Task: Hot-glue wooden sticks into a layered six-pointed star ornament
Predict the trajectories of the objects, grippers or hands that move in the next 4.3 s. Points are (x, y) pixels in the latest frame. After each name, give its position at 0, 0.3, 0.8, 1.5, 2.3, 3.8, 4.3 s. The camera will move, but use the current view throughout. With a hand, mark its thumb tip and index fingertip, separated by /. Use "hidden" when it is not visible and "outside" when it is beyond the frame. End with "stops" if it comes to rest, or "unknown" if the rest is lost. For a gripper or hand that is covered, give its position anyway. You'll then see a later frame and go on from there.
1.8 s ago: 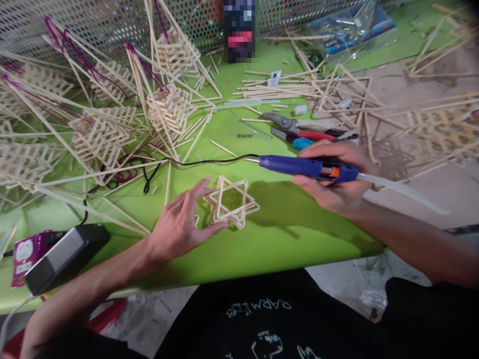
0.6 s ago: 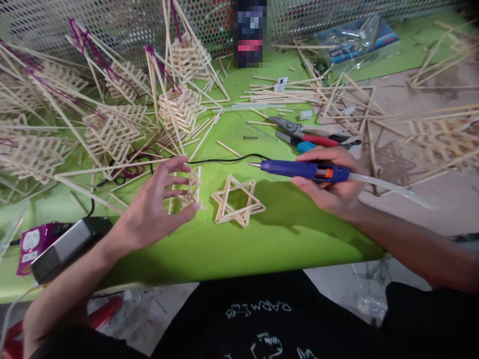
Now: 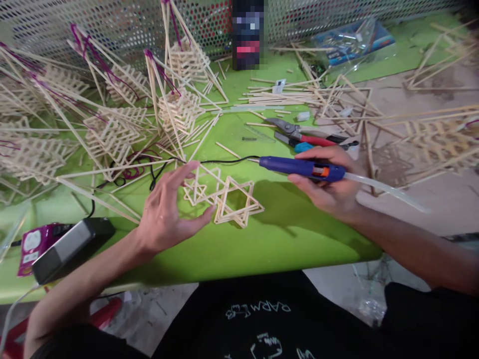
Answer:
blue hot glue gun: (301, 168) (298, 163) (296, 165) (285, 177) (277, 181) (259, 198) (259, 200)
single-layer wooden stick star: (204, 187) (233, 201) stops
left hand: (210, 203)/(197, 161) (233, 221)/(227, 177) (238, 218)/(232, 174) (230, 223)/(226, 186) (224, 217)/(221, 212) stops
right hand: (287, 179)/(298, 158) (284, 176)/(294, 147) (284, 177)/(291, 150) (282, 184)/(286, 161) (271, 195)/(277, 157) (260, 213)/(254, 173) (261, 212)/(254, 173)

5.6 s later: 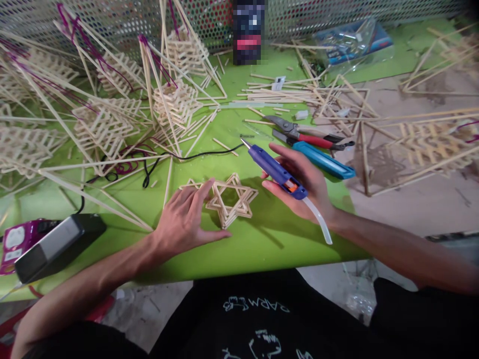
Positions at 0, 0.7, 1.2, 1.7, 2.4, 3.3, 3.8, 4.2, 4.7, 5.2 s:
blue hot glue gun: (277, 171) (276, 171) (276, 172) (275, 172) (280, 169) (300, 224) (295, 224) (294, 225) (292, 224) (292, 222)
left hand: (229, 232)/(214, 178) (222, 233)/(209, 169) (219, 218)/(212, 173) (224, 236)/(235, 206) (223, 233)/(238, 212) stops
right hand: (264, 187)/(271, 146) (265, 187)/(270, 148) (266, 186)/(271, 148) (265, 187)/(270, 150) (267, 181)/(266, 166) (289, 233)/(291, 211) (293, 246)/(292, 213) (293, 248)/(295, 215) (286, 243)/(296, 215) unknown

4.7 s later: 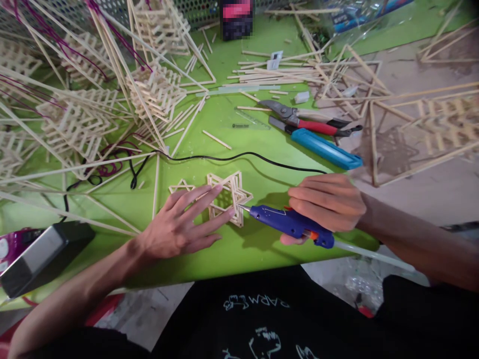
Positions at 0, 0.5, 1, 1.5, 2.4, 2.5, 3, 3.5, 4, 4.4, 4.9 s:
blue hot glue gun: (290, 224) (291, 221) (291, 218) (296, 190) (284, 164) (284, 164) (281, 165) (282, 172) (284, 173) (285, 175) (292, 198)

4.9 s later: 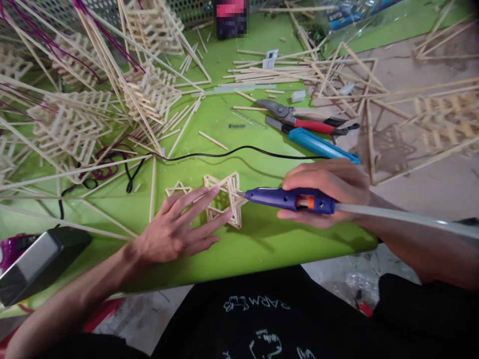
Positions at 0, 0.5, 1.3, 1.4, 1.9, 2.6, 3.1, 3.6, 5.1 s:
blue hot glue gun: (289, 199) (294, 219) (279, 226) (279, 226) (279, 227) (281, 221) (298, 212) (292, 175) (259, 161)
right hand: (277, 217)/(285, 192) (279, 226)/(291, 211) (277, 231)/(283, 223) (276, 230)/(281, 222) (271, 234)/(281, 219) (275, 227)/(282, 216) (284, 227)/(293, 207) (282, 183)/(291, 168) (244, 167)/(257, 153)

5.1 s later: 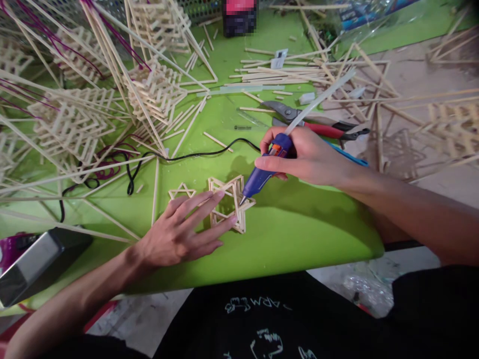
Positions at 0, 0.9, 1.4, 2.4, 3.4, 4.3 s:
blue hot glue gun: (267, 166) (272, 169) (285, 177) (309, 208) (306, 201) hidden
right hand: (252, 172)/(265, 157) (253, 177)/(269, 159) (266, 191)/(279, 167) (290, 228)/(300, 204) (285, 218)/(301, 190) unknown

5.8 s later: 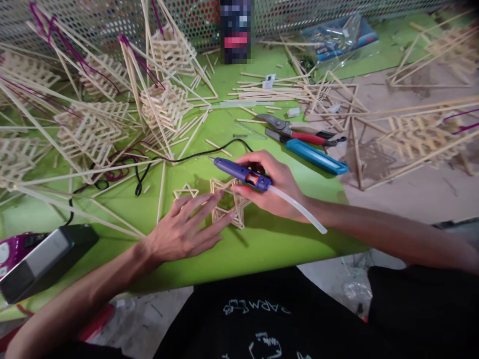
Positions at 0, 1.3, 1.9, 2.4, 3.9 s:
blue hot glue gun: (242, 174) (263, 172) (258, 180) (254, 185) (252, 185)
left hand: (217, 233)/(232, 215) (216, 220)/(207, 196) (207, 211)/(208, 193) (206, 207)/(208, 198) (206, 207)/(208, 199)
right hand: (237, 188)/(238, 164) (255, 189)/(252, 154) (252, 204)/(249, 160) (250, 205)/(245, 166) (248, 205)/(242, 170)

